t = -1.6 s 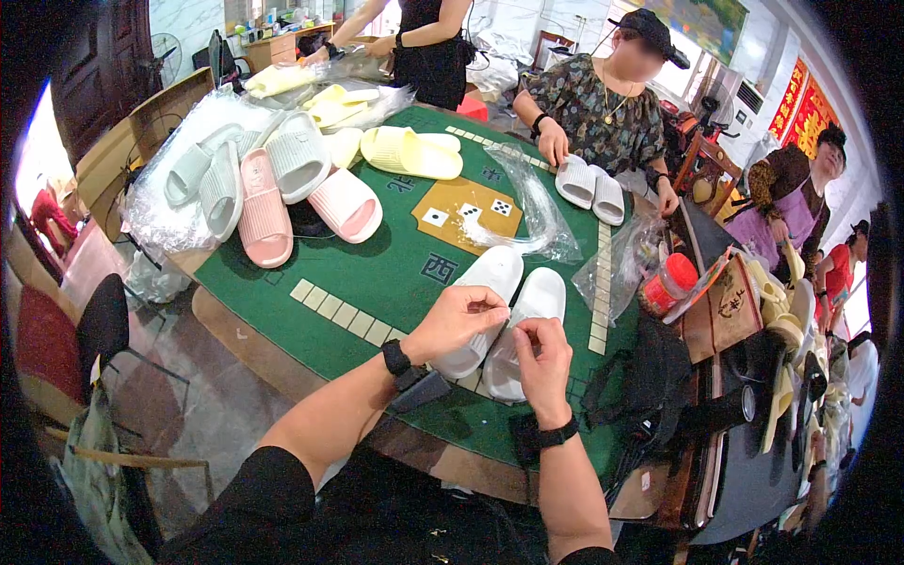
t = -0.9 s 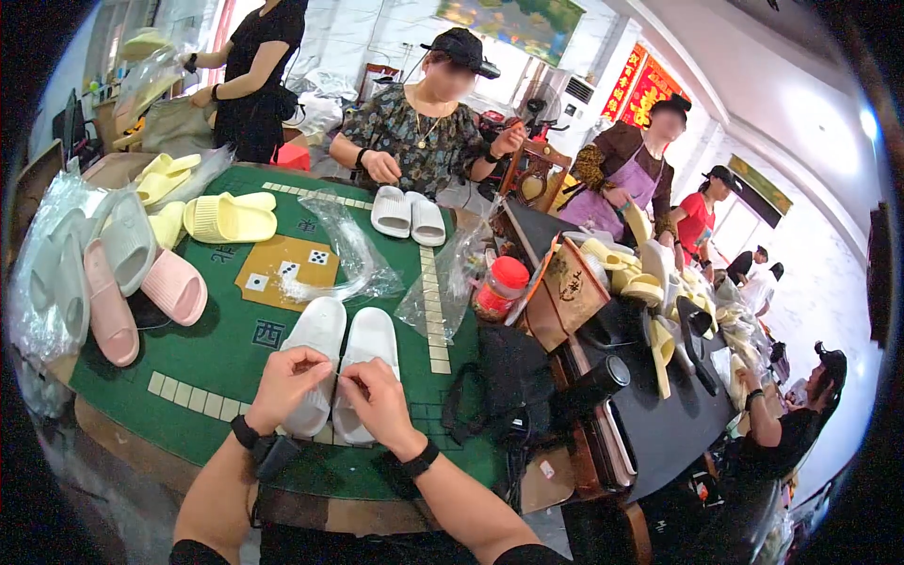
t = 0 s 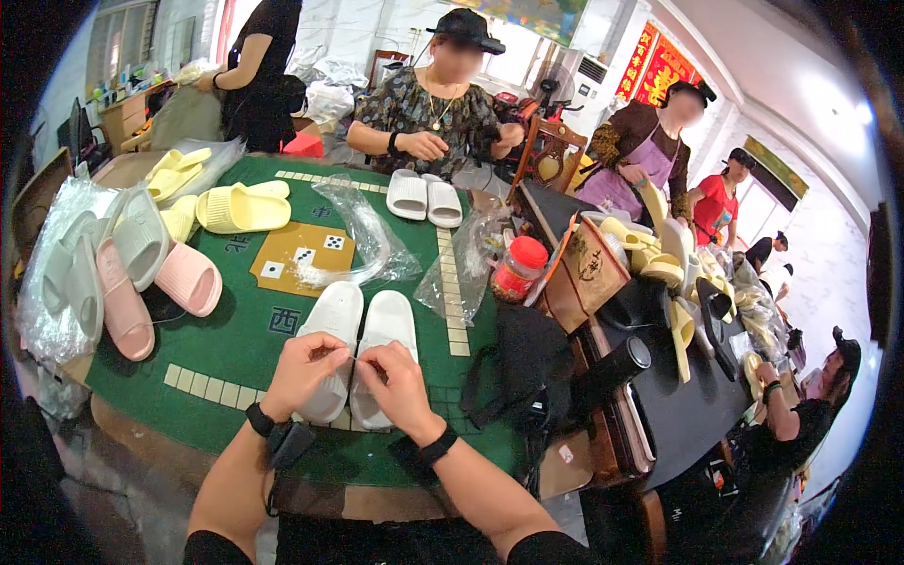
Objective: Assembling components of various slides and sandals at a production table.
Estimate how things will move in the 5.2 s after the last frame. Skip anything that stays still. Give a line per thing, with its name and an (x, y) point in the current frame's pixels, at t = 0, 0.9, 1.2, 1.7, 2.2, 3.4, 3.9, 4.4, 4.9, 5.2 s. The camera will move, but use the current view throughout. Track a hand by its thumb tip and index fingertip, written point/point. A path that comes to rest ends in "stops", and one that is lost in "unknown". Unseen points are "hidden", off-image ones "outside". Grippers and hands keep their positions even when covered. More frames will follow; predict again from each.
white ribbed slide sandal: (329, 346) (329, 346) (329, 346) (329, 346) (329, 346) (317, 356) (314, 353) stops
thin clear plastic tie: (353, 357) hidden hidden hidden (285, 394) hidden hidden hidden hidden hidden
left hand: (346, 353)/(345, 354) (354, 347)/(352, 349) (283, 424)/(292, 423) (202, 445)/(213, 446) (249, 399)/(258, 393) (311, 397)/(312, 387) (334, 400)/(321, 394) (330, 407)/(324, 408) (388, 376)/(378, 377) (381, 353)/(385, 348)
right hand: (362, 365)/(365, 362) (377, 350)/(373, 358) (389, 338)/(389, 313) (366, 318)/(372, 303) (317, 378)/(311, 374) (353, 343)/(345, 343) (348, 354)/(340, 355) (360, 332)/(357, 329) (424, 331)/(426, 331) (444, 316)/(444, 318)

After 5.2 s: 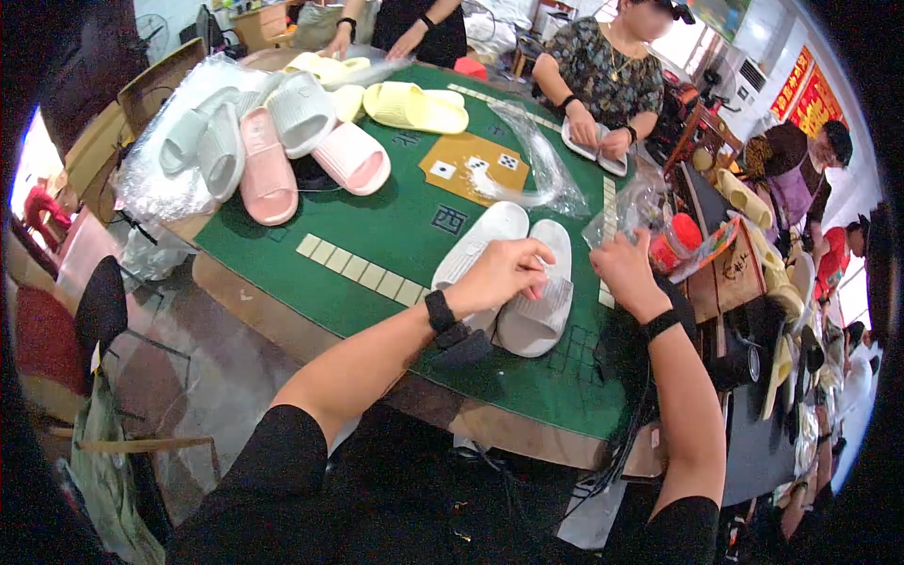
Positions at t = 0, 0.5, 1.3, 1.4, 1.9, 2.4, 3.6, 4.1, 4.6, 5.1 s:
thin clear plastic tie: hidden (553, 247) hidden hidden hidden (551, 262) (555, 243) (557, 273) (550, 273) (543, 273)
left hand: (543, 278)/(548, 274) (535, 260)/(534, 260) (527, 332)/(530, 329) (527, 331)/(532, 327) (529, 331)/(532, 327) (536, 282)/(537, 275) (536, 253)/(533, 250) (542, 298)/(540, 294) (531, 324)/(537, 320) (546, 326)/(546, 323)
right hand: (602, 263)/(600, 265) (567, 238)/(569, 243) (555, 281)/(547, 282) (553, 277)/(546, 278) (554, 285)/(552, 286) (556, 268)/(557, 269) (570, 236)/(571, 235) (561, 260)/(561, 257) (544, 292)/(534, 287) (545, 267)/(540, 263)

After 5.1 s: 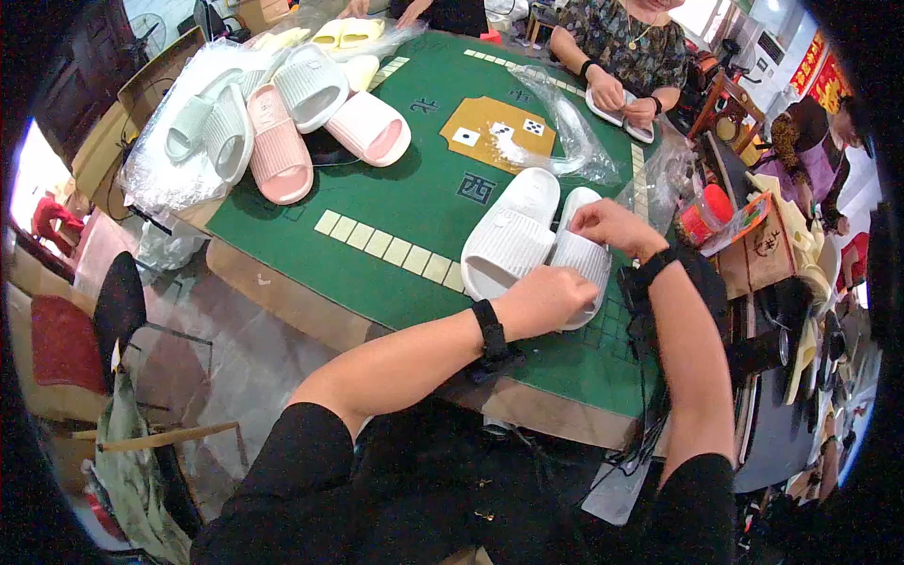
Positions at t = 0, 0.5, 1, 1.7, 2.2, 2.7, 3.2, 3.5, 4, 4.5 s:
thin clear plastic tie: (576, 244) (568, 245) (570, 249) (570, 254) (568, 257) (569, 260) (569, 260) (569, 262) (572, 258) (571, 254)
left hand: (580, 301)/(579, 297) (568, 238)/(570, 239) (557, 225)/(559, 232) (556, 234)/(562, 240) (558, 243)/(563, 247) (565, 252)/(566, 256) stops
right hand: (577, 238)/(572, 233) (573, 254)/(566, 249) (578, 257)/(575, 259) (573, 266)/(574, 269) stops

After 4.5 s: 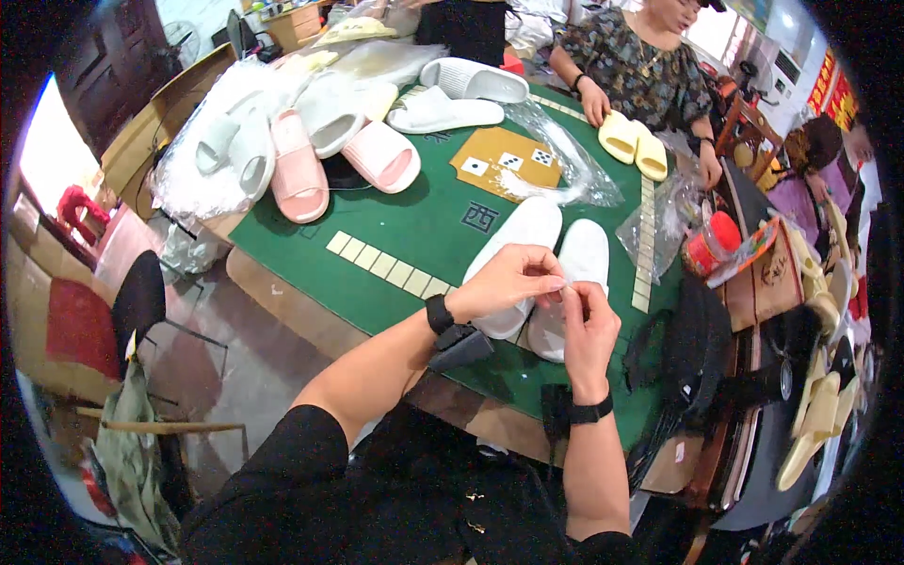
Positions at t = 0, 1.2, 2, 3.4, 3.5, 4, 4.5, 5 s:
white ribbed slide sandal: (516, 264) (456, 80) (353, 99) stops
white ribbed slide sandal: (569, 290) (488, 64) hidden (331, 77) stops
yellow ribbed slide sandal: hidden hidden (818, 287) (861, 277) (814, 225) (532, 256) (523, 272) (526, 283)
left hand: (560, 280)/(560, 282) (505, 200)/(509, 204) (498, 224)/(500, 223) (514, 233)/(514, 232) (515, 226)/(516, 226) (502, 204)/(502, 206) (531, 242)/(515, 250) (542, 258)/(527, 265)
right hand: (567, 292)/(569, 292) (469, 27)/(477, 30) (825, 265)/(833, 232) unknown

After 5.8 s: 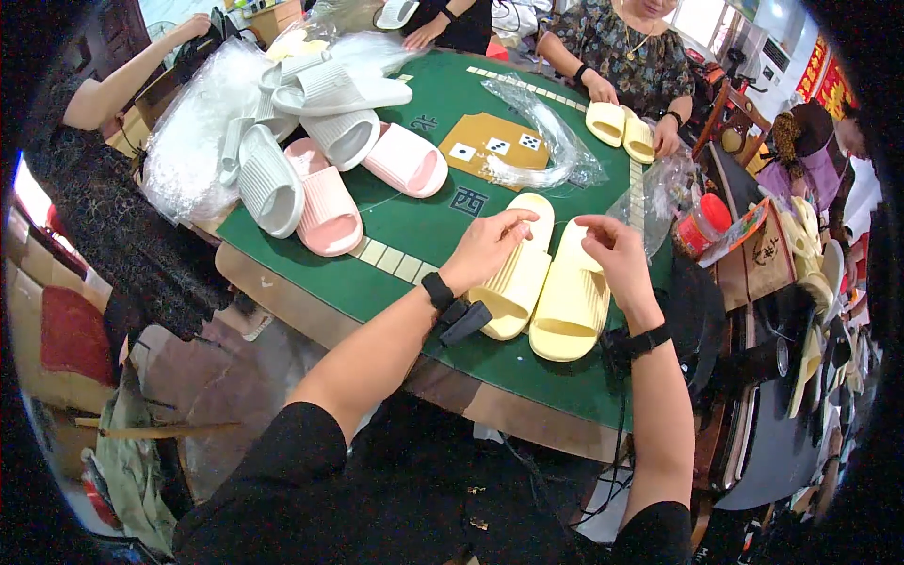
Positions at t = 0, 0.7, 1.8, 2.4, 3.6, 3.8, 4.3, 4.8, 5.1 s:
left hand: (526, 227)/(535, 219) (542, 236)/(537, 232) (542, 250)/(542, 244) (538, 250)/(537, 247) (542, 254)/(543, 249) stops
right hand: (584, 244)/(578, 227) (583, 246)/(587, 228) (561, 253)/(568, 250) (566, 250)/(572, 249) (565, 257)/(570, 254) (572, 255)/(580, 251) (564, 262)/(571, 257) (568, 257)/(574, 255) (570, 254)/(577, 251)

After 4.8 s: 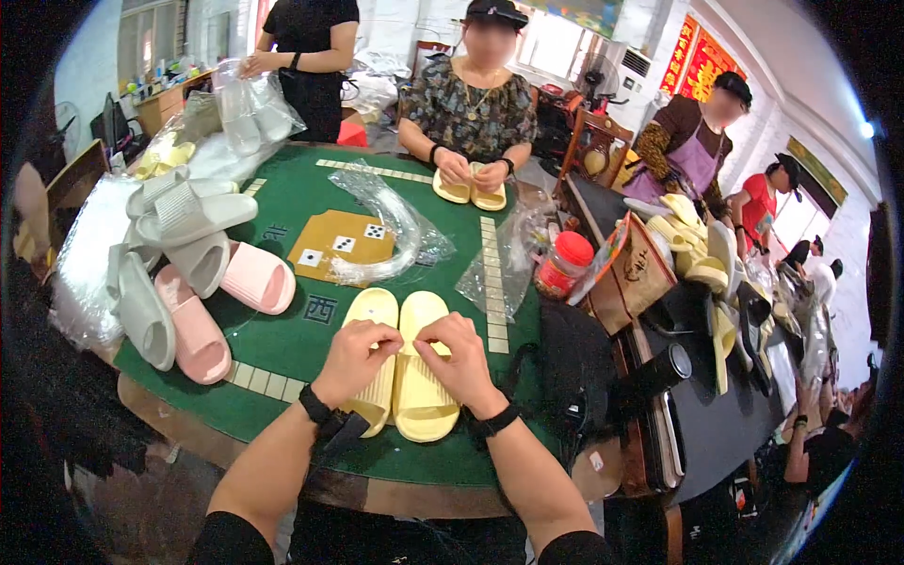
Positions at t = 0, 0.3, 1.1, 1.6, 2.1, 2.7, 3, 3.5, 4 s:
yellow ribbed slide sandal: (364, 362) (364, 362) (364, 362) (364, 362) (364, 362) (364, 362) (370, 356) (291, 304) (128, 244)
yellow ribbed slide sandal: (425, 366) (425, 366) (425, 366) (425, 366) (425, 366) (425, 366) (427, 367) (356, 348) (163, 200)
left hand: (397, 347)/(395, 342) (396, 347)/(394, 342) (394, 347)/(392, 343) (389, 346)/(390, 343) (394, 347)/(393, 343) (414, 350)/(414, 329) (434, 362)/(407, 352) (356, 357)/(331, 334) (276, 352)/(285, 326)
right hand: (419, 344)/(424, 341) (420, 340)/(425, 336) (411, 349)/(419, 343) (411, 349)/(417, 344) (419, 344)/(425, 338) (461, 321)/(461, 320) (492, 294)/(485, 304) (468, 308)/(463, 312) (459, 311)/(455, 318)

